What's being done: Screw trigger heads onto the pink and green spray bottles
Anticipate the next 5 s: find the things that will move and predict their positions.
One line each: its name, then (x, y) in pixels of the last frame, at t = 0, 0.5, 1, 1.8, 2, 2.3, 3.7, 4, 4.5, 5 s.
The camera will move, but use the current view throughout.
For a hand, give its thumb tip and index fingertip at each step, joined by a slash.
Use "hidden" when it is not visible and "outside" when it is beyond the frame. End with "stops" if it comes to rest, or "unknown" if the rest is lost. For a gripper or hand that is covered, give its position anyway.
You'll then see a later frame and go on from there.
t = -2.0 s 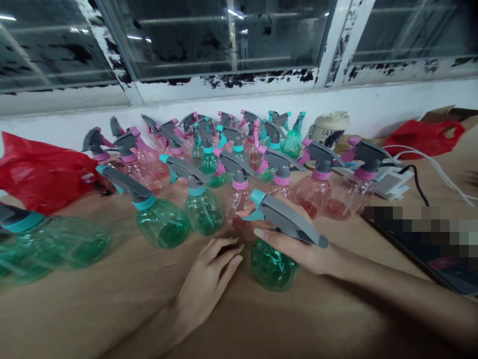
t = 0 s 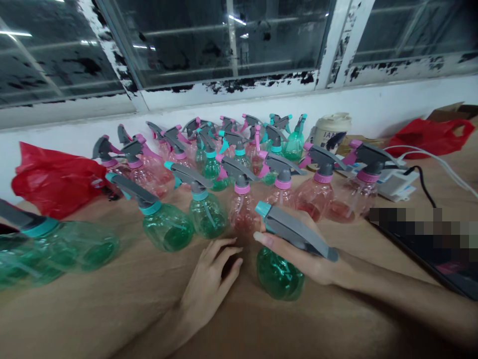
right hand: (260, 241)/(267, 241) (262, 245)/(250, 222) (260, 241)/(253, 232) (259, 237)/(251, 225) (261, 238)/(253, 226) (261, 238)/(252, 222) (260, 246)/(250, 229) (261, 246)/(254, 239) (263, 245)/(260, 243) (261, 243)/(252, 229)

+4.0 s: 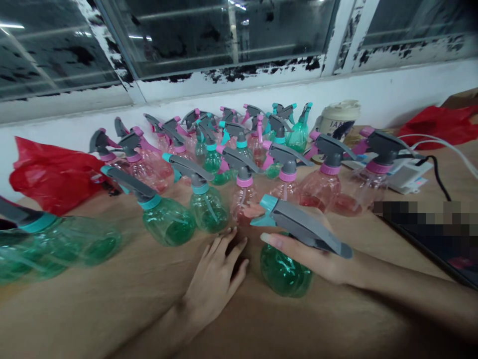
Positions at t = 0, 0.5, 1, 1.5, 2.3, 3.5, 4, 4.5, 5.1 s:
green spray bottle with grey and teal trigger: (287, 262) (288, 262) (288, 261) (287, 261) (288, 261) (287, 260) (288, 258) (274, 272) (166, 322)
left hand: (243, 261)/(249, 245) (243, 261)/(249, 244) (243, 260)/(247, 242) (243, 260)/(247, 244) (244, 261)/(248, 241) (244, 260)/(250, 245) (251, 268)/(253, 244) (261, 296)/(253, 245) outside/(140, 308)
right hand: (265, 241)/(258, 233) (267, 239)/(264, 238) (265, 238)/(256, 223) (266, 237)/(263, 244) (265, 237)/(270, 238) (264, 233)/(261, 229) (264, 245)/(255, 222) (248, 265)/(242, 234) outside/(90, 279)

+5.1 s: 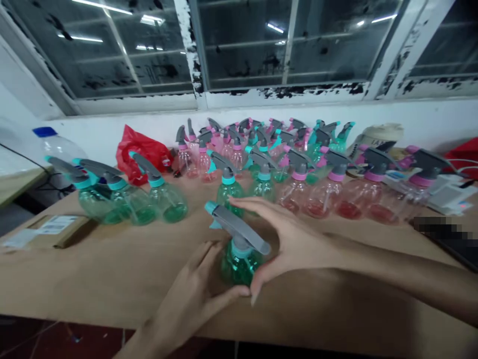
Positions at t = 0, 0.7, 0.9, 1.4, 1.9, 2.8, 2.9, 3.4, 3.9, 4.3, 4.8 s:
green spray bottle with grey and teal trigger: (240, 257) (197, 212) (198, 208) (197, 196) stops
green spray bottle with grey and teal trigger: (231, 193) (230, 197) (230, 198) (244, 225) (275, 244) (327, 248) (332, 249) (353, 253) (357, 246) (350, 239) (345, 229)
left hand: (243, 287)/(229, 240) (199, 221)/(184, 200) (198, 216)/(185, 197) (196, 204)/(188, 190) (194, 208)/(182, 186) (347, 272)/(326, 240) (351, 273)/(333, 240) (371, 278)/(353, 228) (335, 274)/(323, 226) (306, 257)/(304, 230) (303, 257)/(306, 232)
right hand: (253, 296)/(231, 201) (218, 169)/(232, 170) (221, 168)/(233, 175) (234, 189)/(247, 192) (275, 212)/(287, 211) (394, 253)/(364, 214) (399, 261)/(365, 207) (374, 226)/(375, 210) (360, 217)/(369, 209) (350, 208)/(346, 201) (340, 204)/(329, 183)

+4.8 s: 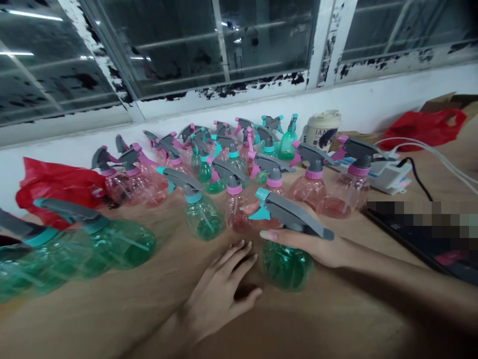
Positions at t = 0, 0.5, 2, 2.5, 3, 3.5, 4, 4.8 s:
right hand: (264, 238)/(249, 212) (266, 229)/(256, 208) (264, 235)/(257, 224) (265, 232)/(257, 225) (265, 233)/(260, 223) (268, 233)/(264, 229) (268, 230)/(273, 235) (265, 233)/(265, 229)

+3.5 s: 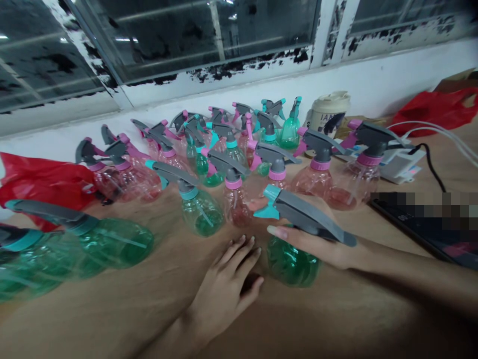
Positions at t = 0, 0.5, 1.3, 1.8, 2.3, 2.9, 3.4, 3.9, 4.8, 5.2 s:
green spray bottle with grey and teal trigger: (294, 252) (294, 255) (291, 252) (294, 255) (293, 255) (269, 268) (183, 309) (147, 263) (157, 231) (158, 228)
left hand: (257, 279)/(262, 251) (258, 279)/(262, 252) (257, 278)/(262, 252) (257, 278)/(261, 252) (257, 278)/(261, 252) (254, 293)/(243, 239) (180, 325)/(171, 284) (142, 270)/(135, 247) (148, 239)/(137, 215) (134, 270)/(125, 245)
right hand: (272, 233)/(267, 228) (271, 231)/(277, 235) (268, 233)/(268, 228) (270, 233)/(267, 231) (269, 236)/(266, 227) (245, 246)/(253, 242) (105, 343)/(122, 277) (148, 265)/(166, 247) (185, 216)/(206, 189) (183, 217)/(200, 206)

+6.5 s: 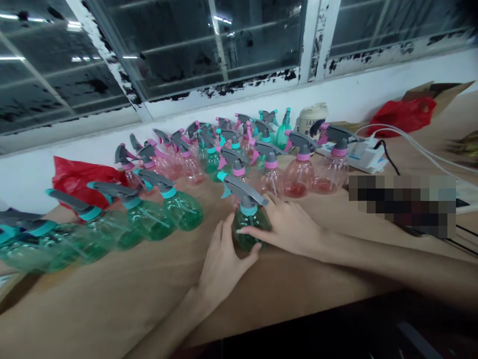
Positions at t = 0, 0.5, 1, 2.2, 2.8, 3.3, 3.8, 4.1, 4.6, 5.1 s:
green spray bottle with grey and teal trigger: (250, 226) (260, 223) (279, 221) (269, 217) stops
left hand: (251, 243)/(236, 211) (262, 240)/(248, 206) (284, 246)/(267, 207) (257, 233)/(256, 213) (251, 230)/(259, 221) (252, 236)/(259, 226) stops
right hand: (242, 230)/(257, 203) (259, 224)/(263, 198) (262, 193)/(260, 185) (257, 198)/(254, 197) (261, 198)/(252, 195) (259, 191)/(250, 186) (255, 199)/(248, 188) (256, 198)/(252, 192) (257, 194)/(256, 196) (255, 198)/(249, 190)

